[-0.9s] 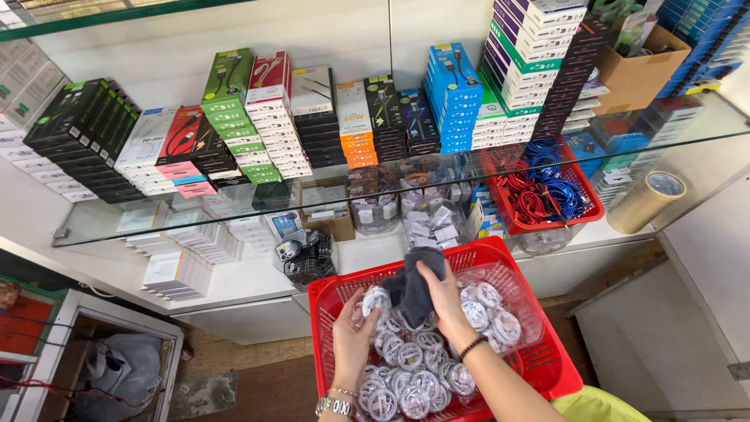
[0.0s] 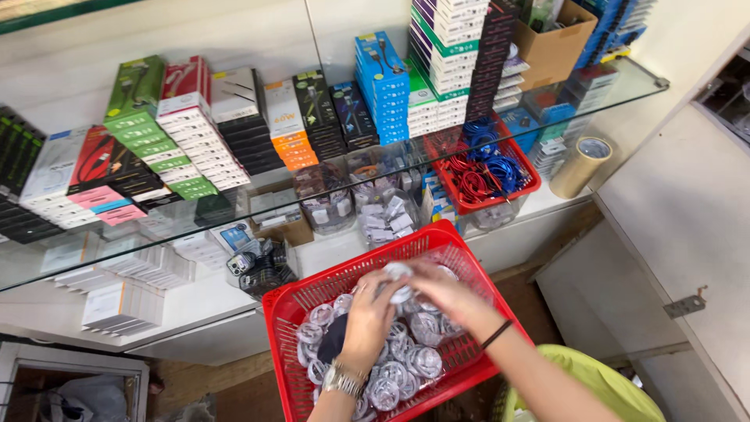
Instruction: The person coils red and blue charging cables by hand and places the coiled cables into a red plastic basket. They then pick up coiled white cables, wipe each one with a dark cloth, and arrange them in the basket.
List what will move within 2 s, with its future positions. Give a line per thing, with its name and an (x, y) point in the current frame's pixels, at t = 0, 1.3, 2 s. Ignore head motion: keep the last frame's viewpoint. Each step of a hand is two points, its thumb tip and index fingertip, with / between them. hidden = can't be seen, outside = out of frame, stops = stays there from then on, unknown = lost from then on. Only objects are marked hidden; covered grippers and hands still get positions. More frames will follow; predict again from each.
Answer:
dark cloth: (333, 340) (333, 340) (364, 345)
coiled white cable: (397, 282) (427, 292) hidden
left hand: (390, 307)/(401, 278) (314, 330)/(306, 321) (324, 321)/(324, 320)
right hand: (408, 280)/(401, 267) (421, 290)/(416, 273) (393, 347)/(387, 324)

